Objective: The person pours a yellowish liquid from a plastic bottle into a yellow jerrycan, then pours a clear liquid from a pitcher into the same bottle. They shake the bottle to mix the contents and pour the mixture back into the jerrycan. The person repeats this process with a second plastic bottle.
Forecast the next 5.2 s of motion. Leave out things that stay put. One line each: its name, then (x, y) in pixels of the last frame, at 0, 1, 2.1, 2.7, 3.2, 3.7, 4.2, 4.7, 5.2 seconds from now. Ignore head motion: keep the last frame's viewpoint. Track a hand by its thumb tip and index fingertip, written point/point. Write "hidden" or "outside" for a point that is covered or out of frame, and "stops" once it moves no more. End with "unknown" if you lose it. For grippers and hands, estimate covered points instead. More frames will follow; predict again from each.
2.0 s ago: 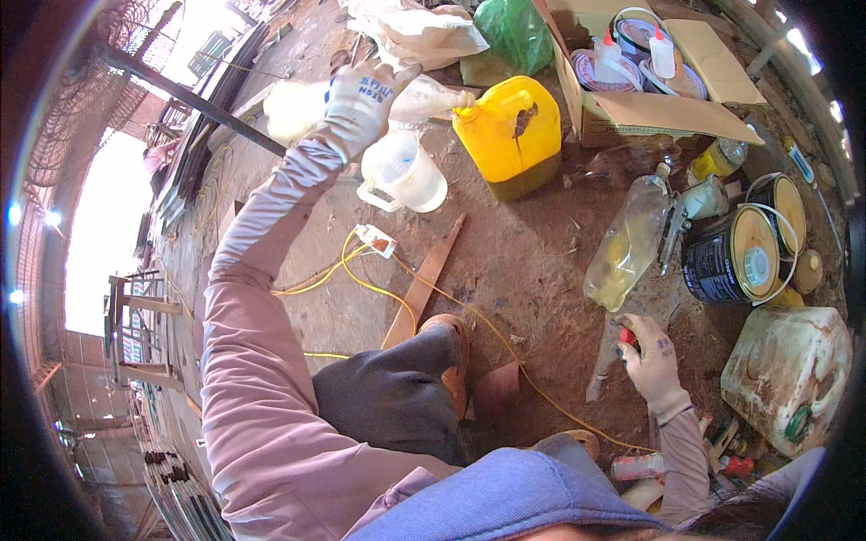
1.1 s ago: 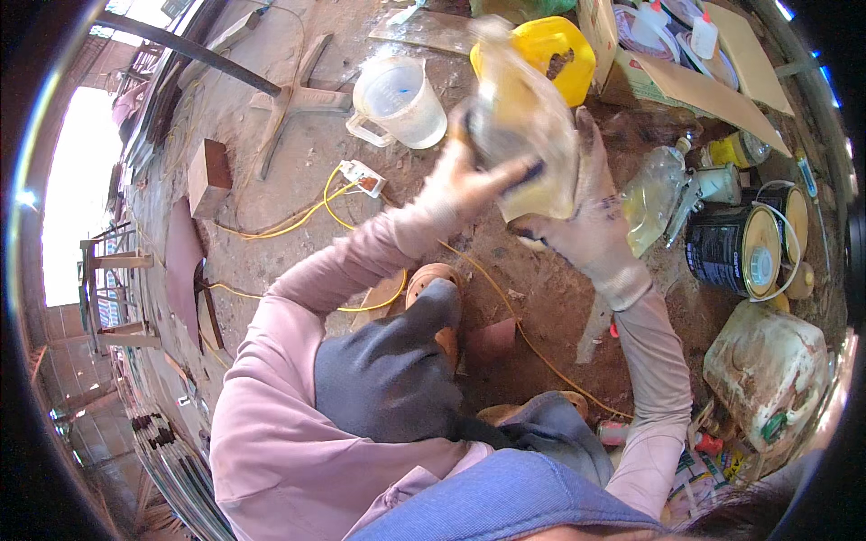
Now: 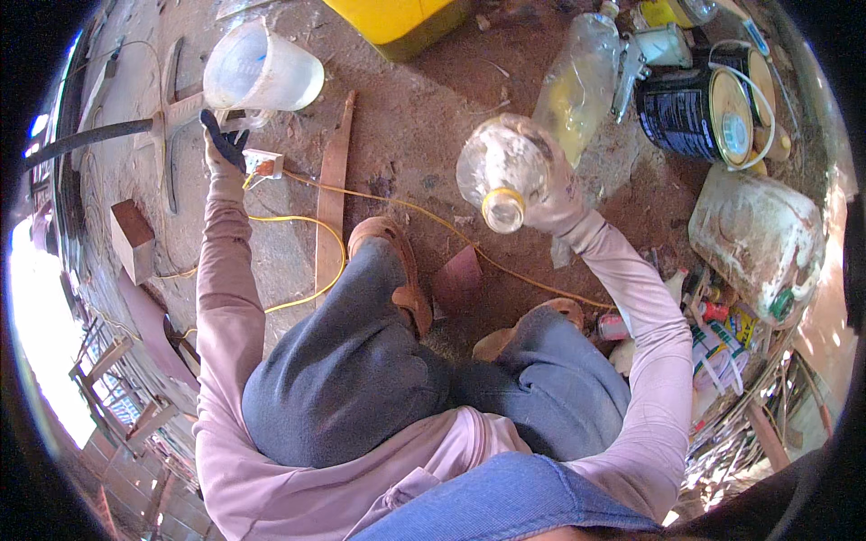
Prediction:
clear plastic bottle with yellow neck ring: (503, 165) (452, 125) (444, 121) (442, 123) (439, 122) stops
translucent plastic pitcher: (262, 70) (275, 106) (245, 103) (251, 99) (245, 99) (241, 97) stops
left hand: (202, 114)/(217, 108) (179, 100)/(191, 94) (173, 56)/(168, 94) (173, 59)/(175, 73) (173, 52)/(174, 72) (167, 53)/(166, 72) (158, 57)/(159, 69) (159, 44)/(153, 77) (150, 54)/(151, 69)
right hand: (493, 199)/(517, 122) (460, 159)/(471, 83) (460, 157)/(462, 83) (456, 157)/(456, 82) (459, 156)/(456, 80) (456, 156)/(453, 81) stops

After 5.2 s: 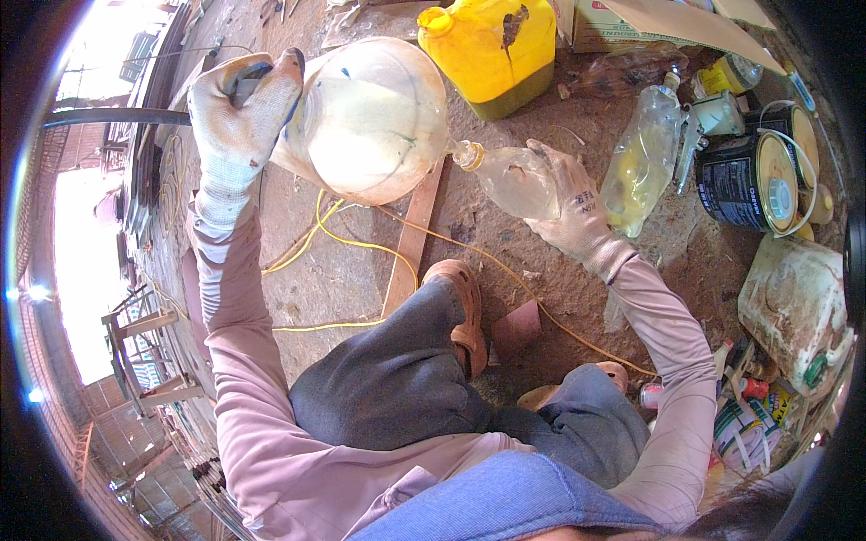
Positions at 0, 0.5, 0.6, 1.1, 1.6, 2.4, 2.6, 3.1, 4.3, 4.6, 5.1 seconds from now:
clear plastic bottle with yellow neck ring: (517, 181) (518, 180) (518, 180) (521, 181) (568, 135) (746, 265) (747, 283) (788, 291) (723, 266) (715, 263) (695, 274)
red bottle cap: hidden hidden hidden hidden hidden (644, 297) (644, 297) hidden (780, 216) (774, 212) (743, 235)
translucent plastic pitcher: (365, 122) (367, 122) (367, 122) (383, 122) (366, 106) (381, 120) stops
left hand: (289, 64)/(285, 77) (292, 63)/(284, 79) (294, 62)/(284, 79) (311, 62)/(307, 85) (296, 116)/(309, 109) (456, 170)/(445, 136) (590, 308)/(632, 284) (618, 302)/(620, 295) (765, 186)/(769, 173) (754, 203)/(765, 187) (717, 226)/(734, 214)
right hand: (529, 216)/(535, 147) (529, 213)/(534, 144) (528, 215)/(535, 145) (530, 212)/(536, 145) (544, 167)/(594, 104) (745, 273)/(786, 249) (747, 288)/(783, 274) (789, 303)/(818, 303) (704, 285)/(758, 229) (696, 286)/(749, 232) (676, 303)/(727, 244)

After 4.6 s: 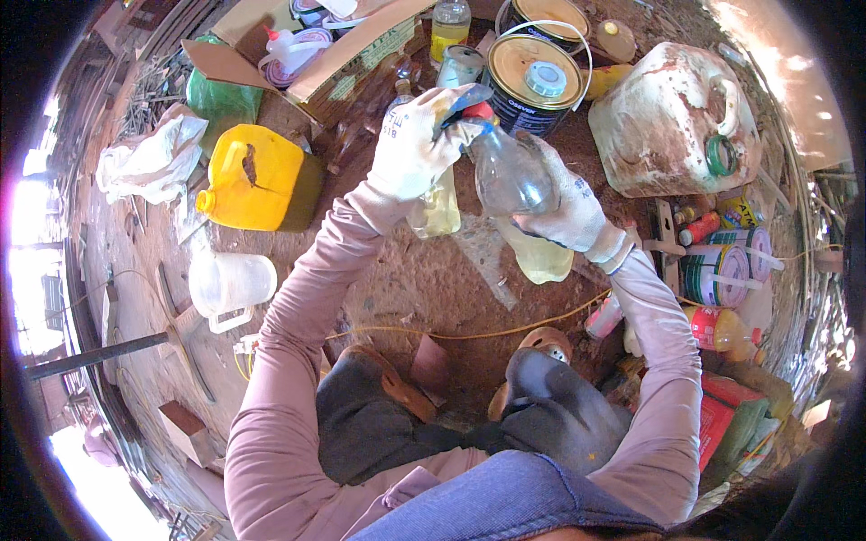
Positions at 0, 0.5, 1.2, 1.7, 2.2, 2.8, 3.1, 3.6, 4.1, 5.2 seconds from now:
clear plastic bottle with yellow neck ring: (518, 189) (513, 214) (497, 212) (494, 215) (489, 218) (577, 192) (574, 179) (547, 202) (546, 207) (549, 152)
red bottle cap: (478, 111) (468, 159) (475, 143) (483, 170) (480, 177) (643, 90) (643, 86) (621, 118) (623, 127) hidden
left hand: (477, 120)/(482, 97) (463, 171)/(476, 145) (448, 141)/(467, 120) (473, 172)/(478, 153) (464, 181)/(474, 167) (374, 147)/(375, 133) (357, 163)/(358, 151) (349, 169)/(354, 158) (363, 173)/(366, 164) (361, 188)/(368, 184)
right hand: (519, 222)/(528, 136) (516, 249)/(518, 165) (492, 247)/(506, 158) (471, 247)/(494, 176) (468, 254)/(479, 176) (594, 155)/(618, 119) (573, 162)/(581, 124) (548, 191)/(550, 164) (555, 188)/(550, 165) (621, 119)/(601, 108)

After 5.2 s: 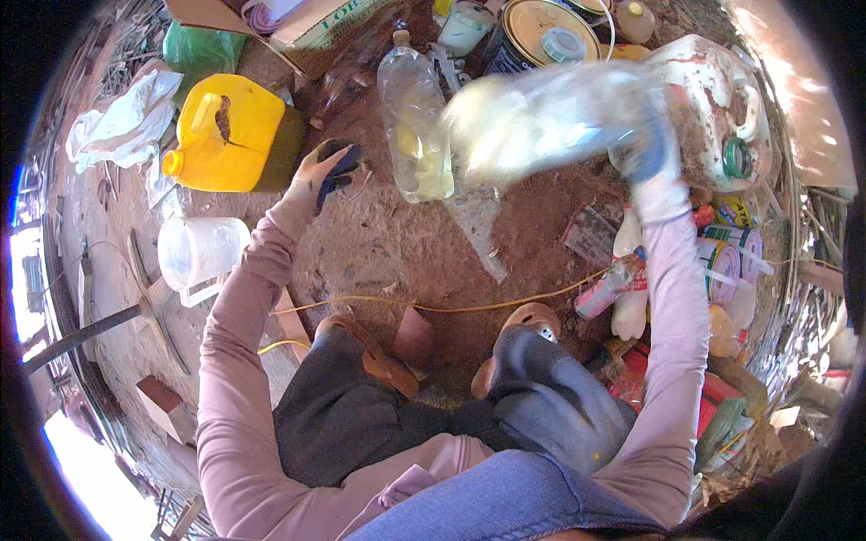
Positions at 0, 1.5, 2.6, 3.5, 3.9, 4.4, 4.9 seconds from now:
clear plastic bottle with yellow neck ring: (555, 122) (505, 246) (462, 191) stops
red bottle cap: hidden (551, 116) (479, 126) stops
crumpled plastic bottle with orange neck ring: (415, 122) (390, 159) (367, 284) (360, 292) (364, 282) (372, 261) (376, 248)
off-white bottle cap: (401, 37) hidden hidden (446, 243) (455, 235) (459, 199) (491, 125)
left hand: (344, 147)/(351, 143) (343, 119)/(368, 115) (371, 233)/(387, 215) (374, 288)/(381, 249) (381, 279)/(384, 234) (385, 258)/(386, 212) (383, 233)/(385, 209)
right hand: (634, 99)/(613, 84) (541, 176)/(539, 146) (421, 164)/(443, 175) (447, 239)/(445, 237) (455, 230)/(450, 223) (454, 197)/(453, 191) (537, 34)/(546, 15)

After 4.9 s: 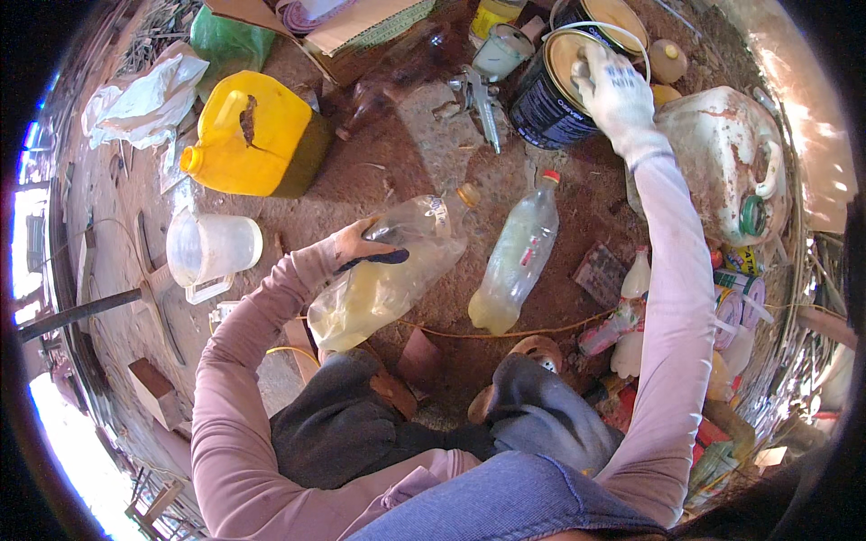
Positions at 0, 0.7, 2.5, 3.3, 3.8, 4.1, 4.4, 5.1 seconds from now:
clear plastic bottle with yellow neck ring: (517, 257) (523, 230) (445, 188) (433, 127) (413, 129) (422, 135) (373, 179) (611, 287)
red bottle cap: (551, 176) (539, 153) (453, 137) (469, 40) hidden hidden hidden hidden
crumpled plastic bottle with orange neck ring: (390, 270) (453, 312) (447, 235) (453, 205) (435, 214) (422, 224) (368, 252) (407, 237)
off-white bottle cap: (521, 161) (565, 75) stops
left hand: (397, 256)/(400, 229) (467, 308)/(451, 218) (474, 204)/(453, 101) (474, 188)/(441, 87) (452, 194)/(418, 101) (433, 212)/(411, 131) (364, 244)/(360, 192) (410, 251)/(412, 172)
right hand: (570, 68)/(581, 49) (514, 151)/(531, 145) (488, 124)/(455, 111) (498, 79)/(464, 48) (462, 107)/(449, 79) (460, 99)/(451, 74) (516, 77)/(514, 64) (552, 226)/(552, 187)

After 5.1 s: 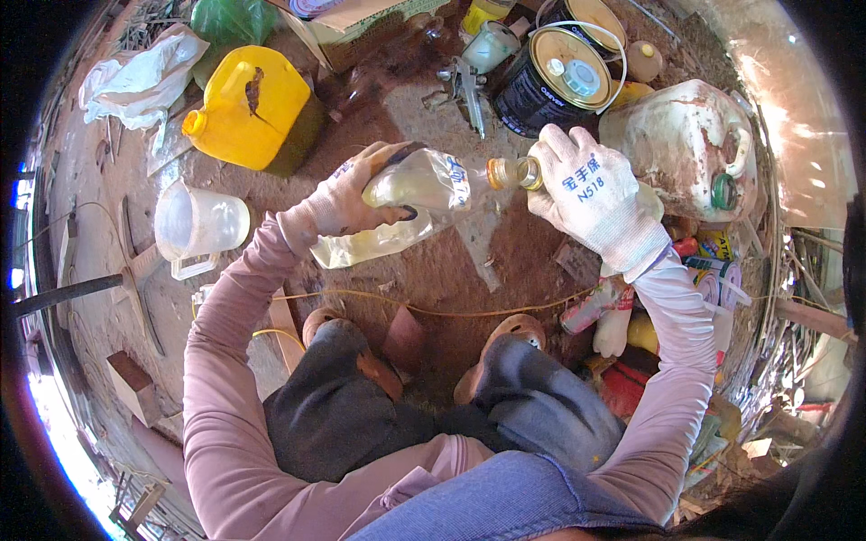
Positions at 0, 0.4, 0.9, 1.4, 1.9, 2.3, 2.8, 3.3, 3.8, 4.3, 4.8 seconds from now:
clear plastic bottle with yellow neck ring: (606, 192) (631, 194) (638, 185) (645, 182) (647, 177) (648, 177) (649, 178) (651, 180) (651, 179) (653, 177) (659, 171)
crumpled plastic bottle with orange neck ring: (403, 206) (408, 205) (409, 207) (413, 207) (413, 209) (414, 210) (415, 211) (416, 212) (416, 213) stops
left hand: (405, 219)/(411, 145) (411, 218)/(423, 147) (414, 218)/(424, 149) (416, 221)/(428, 150) (417, 222)/(427, 151) (419, 222)/(430, 152) (419, 224)/(429, 155) (421, 227)/(436, 158) (422, 227)/(434, 160) stops
right hand: (541, 194)/(542, 157) (545, 211)/(545, 164) (552, 197)/(542, 160) (556, 205)/(546, 162) (562, 198)/(552, 164) (562, 198)/(552, 164) (562, 196)/(552, 168) (561, 196)/(551, 169) (559, 194)/(553, 172) (561, 190)/(553, 168) (565, 187)/(558, 167)

